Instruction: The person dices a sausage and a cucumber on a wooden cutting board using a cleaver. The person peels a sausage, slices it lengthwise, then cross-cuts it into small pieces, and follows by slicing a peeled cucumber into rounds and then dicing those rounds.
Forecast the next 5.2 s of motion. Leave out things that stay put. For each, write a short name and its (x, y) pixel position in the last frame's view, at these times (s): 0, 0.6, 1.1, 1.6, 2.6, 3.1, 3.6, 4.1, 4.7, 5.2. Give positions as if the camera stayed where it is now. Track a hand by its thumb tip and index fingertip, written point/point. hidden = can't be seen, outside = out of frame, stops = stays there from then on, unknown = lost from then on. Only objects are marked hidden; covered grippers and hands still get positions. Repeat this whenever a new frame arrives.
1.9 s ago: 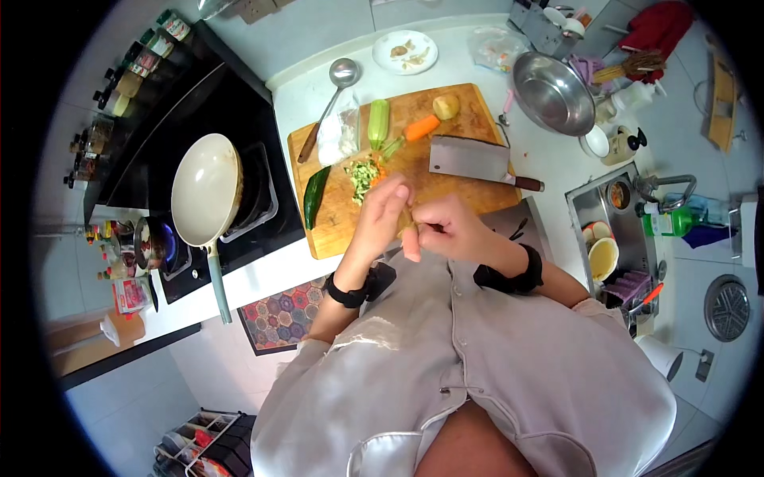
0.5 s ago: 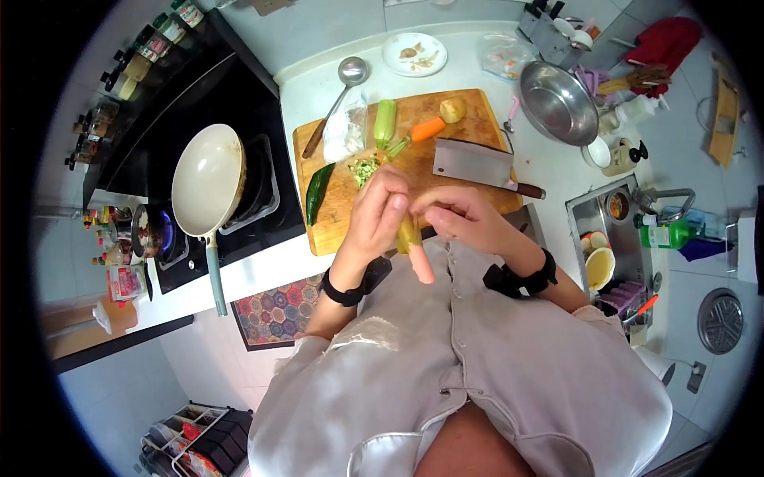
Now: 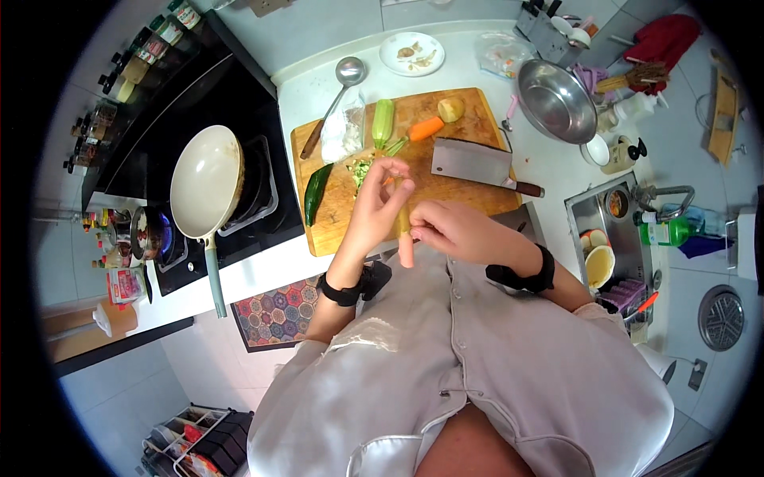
long pink sausage piece: (405, 236) (408, 223) (408, 200) (424, 216) (399, 190) (400, 196) (403, 227) (393, 206) (444, 216) (427, 220)
short pink sausage piece: hidden hidden hidden hidden (453, 170) hidden hidden hidden (446, 197) hidden
long yellow sausage wrapper: (403, 219) (409, 205) (404, 183) (412, 187) (397, 168) (396, 181) (406, 198) (411, 202) (424, 187) (427, 184)
short yellow sausage wrapper: hidden hidden hidden hidden (453, 170) hidden hidden hidden (446, 197) hidden
left hand: (406, 178)/(408, 170) (410, 174)/(413, 166) (411, 178)/(395, 142) (424, 199)/(417, 159) (415, 194)/(391, 138) (413, 204)/(393, 149) (415, 221)/(418, 173) (398, 204)/(403, 159) (440, 217)/(416, 165) (433, 224)/(429, 173)
right hand: (417, 238)/(424, 232) (422, 218)/(426, 212) (432, 186)/(441, 186) (423, 183)/(429, 178) (429, 156)/(427, 127) (410, 194)/(409, 180) (418, 208)/(423, 206) (437, 203)/(442, 195) (422, 209)/(444, 200) (424, 201)/(443, 193)

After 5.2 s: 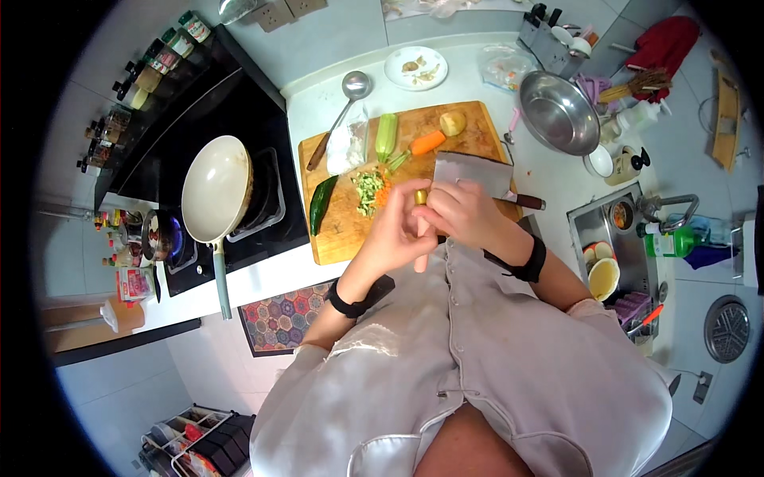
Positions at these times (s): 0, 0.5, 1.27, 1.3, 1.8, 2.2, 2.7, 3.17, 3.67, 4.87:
long pink sausage piece: (421, 233) (421, 239) (410, 242) (410, 242) (414, 241) (409, 240) (380, 232) (372, 205) hidden hidden
short pink sausage piece: hidden hidden hidden hidden hidden hidden (445, 199) (464, 198) (447, 211) (427, 207)
long yellow sausage wrapper: (421, 198) (426, 212) (428, 208) (428, 208) (438, 203) (442, 201) (396, 184) (367, 180) (339, 177) (349, 175)
short yellow sausage wrapper: hidden hidden hidden hidden hidden hidden (445, 199) (465, 202) (447, 212) (427, 207)
left hand: (428, 237)/(424, 187) (418, 244)/(431, 188) (409, 255)/(430, 197) (408, 255)/(430, 198) (404, 270)/(432, 206) (394, 271)/(430, 208) (377, 199)/(404, 189) (380, 201)/(375, 202) (346, 189)/(335, 178) (413, 212)/(413, 203)
right hand: (418, 214)/(436, 207) (420, 199)/(442, 197) (424, 182)/(448, 186) (425, 181)/(449, 185) (439, 168)/(463, 176) (443, 160)/(467, 170) (422, 170)/(422, 187) (466, 195)/(456, 179) (441, 197)/(439, 197) (435, 204)/(422, 204)

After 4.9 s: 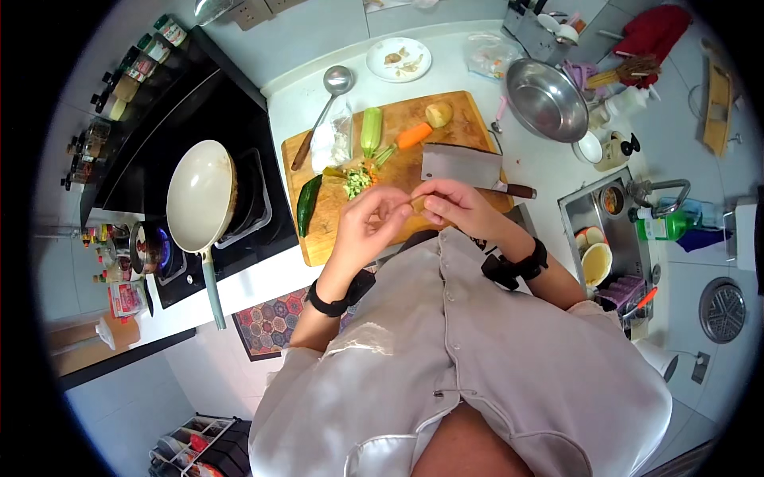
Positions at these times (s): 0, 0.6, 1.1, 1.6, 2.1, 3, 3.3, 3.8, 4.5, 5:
short pink sausage piece: (419, 203) (420, 196) (416, 200) (415, 201) (424, 206) (411, 220) (410, 210) (418, 205) (427, 204) hidden
short yellow sausage wrapper: (419, 203) (421, 195) (418, 197) (420, 202) (429, 208) (411, 219) (408, 208) (421, 205) (430, 204) hidden
left hand: (405, 209)/(404, 199) (408, 199)/(404, 197) (405, 196)/(403, 193) (417, 205)/(415, 191) (417, 203)/(422, 202) (421, 227)/(422, 217) (421, 209)/(421, 196) (416, 191)/(412, 199) (414, 184)/(412, 190) (416, 190)/(415, 196)
right hand: (428, 199)/(413, 200) (415, 213)/(413, 181) (415, 208)/(414, 187) (418, 216)/(427, 204) (425, 221)/(438, 215) (429, 226)/(432, 220) (431, 213)/(432, 204) (425, 211)/(427, 200) (425, 209)/(429, 203) (421, 218)/(434, 212)

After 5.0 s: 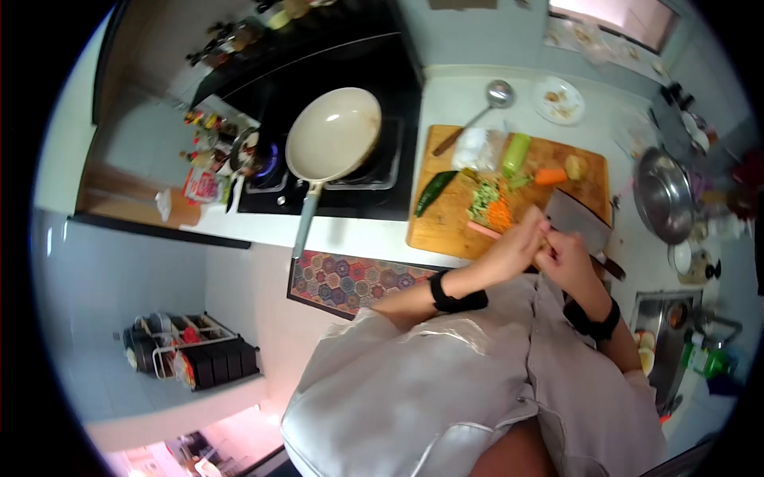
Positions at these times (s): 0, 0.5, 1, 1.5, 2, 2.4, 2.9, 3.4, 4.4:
short pink sausage piece: hidden hidden hidden hidden hidden (520, 238) (530, 232) (524, 230) (489, 229)
short yellow sausage wrapper: hidden hidden hidden hidden hidden (521, 239) (533, 234) (531, 232) (649, 342)
left hand: (545, 225)/(541, 230) (528, 246)/(527, 254) (522, 248)/(523, 259) (519, 240)/(528, 251) (519, 238)/(528, 248) (520, 237)/(524, 246) (531, 230)/(526, 243) (525, 236)/(520, 247) (488, 227)/(486, 221)
right hand: (537, 251)/(549, 251) (522, 253)/(536, 250) (525, 257)/(537, 255) (516, 256)/(529, 248) (522, 252)/(535, 247) (526, 247)/(536, 245) (537, 239)/(552, 243) (531, 242)/(545, 246) (641, 355)/(632, 356)

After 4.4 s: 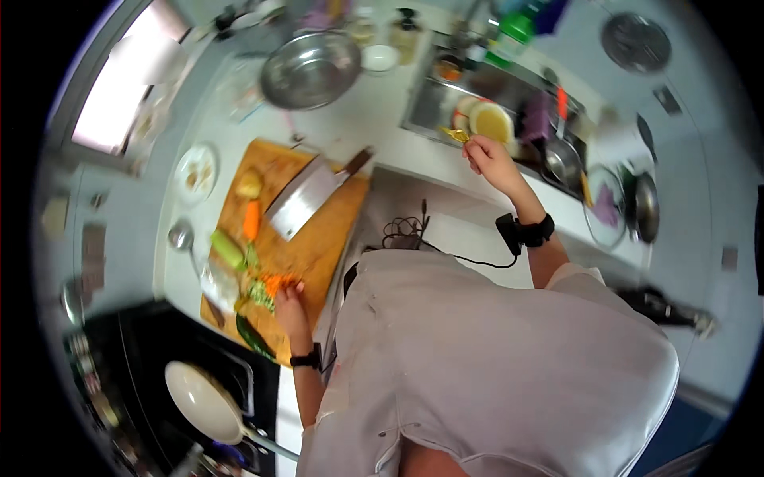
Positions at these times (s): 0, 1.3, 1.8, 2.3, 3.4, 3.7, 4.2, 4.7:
short pink sausage piece: (298, 287) hidden hidden (320, 262) (291, 275) (291, 275) (291, 275) hidden
long yellow sausage wrapper: (242, 303) (242, 303) (242, 303) (242, 303) (243, 305) (228, 336) (519, 377) (533, 369)
cleaver with wooden handle: (306, 197) (306, 197) (306, 197) (306, 197) (307, 184) (292, 198) (280, 193) (272, 168)
left hand: (297, 288)/(291, 288) (335, 215)/(320, 218) (314, 272)/(304, 276) (322, 262)/(313, 265) (254, 297)/(245, 306) (245, 336)/(239, 347) (516, 366)/(517, 365) (545, 370)/(544, 367)
right hand: (468, 148)/(466, 159) (542, 375)/(537, 379) (547, 286)/(547, 282) (377, 199)/(365, 191) (350, 161)/(358, 149) (332, 172)/(338, 156) (307, 164)/(309, 150) (312, 155)/(316, 137)

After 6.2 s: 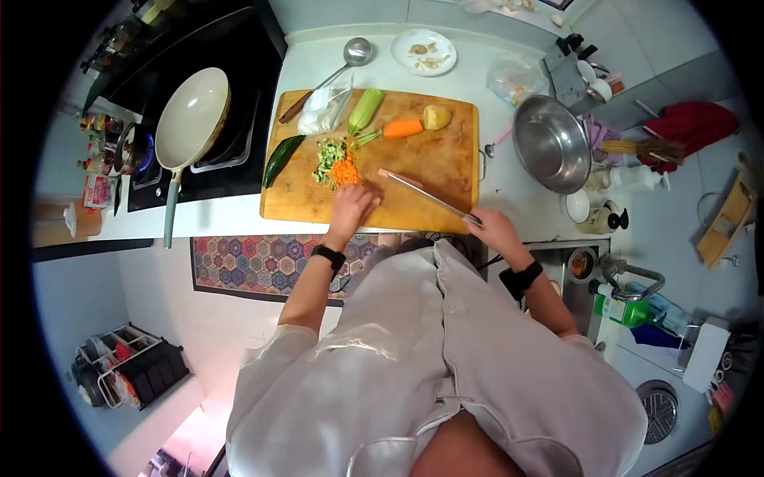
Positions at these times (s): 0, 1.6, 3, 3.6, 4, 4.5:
cleaver with wooden handle: (424, 194) (405, 196) (418, 180) (436, 185) (431, 200) (432, 201)
left hand: (376, 199)/(371, 196) (387, 200)/(389, 197) (380, 189)/(392, 167) (389, 202)/(400, 181) (387, 205)/(387, 189) (385, 187)/(381, 183)
right hand: (465, 222)/(474, 222) (446, 224)/(458, 225) (460, 218)/(467, 233) (471, 224)/(476, 235) (463, 236)/(472, 247) (463, 236)/(473, 246)

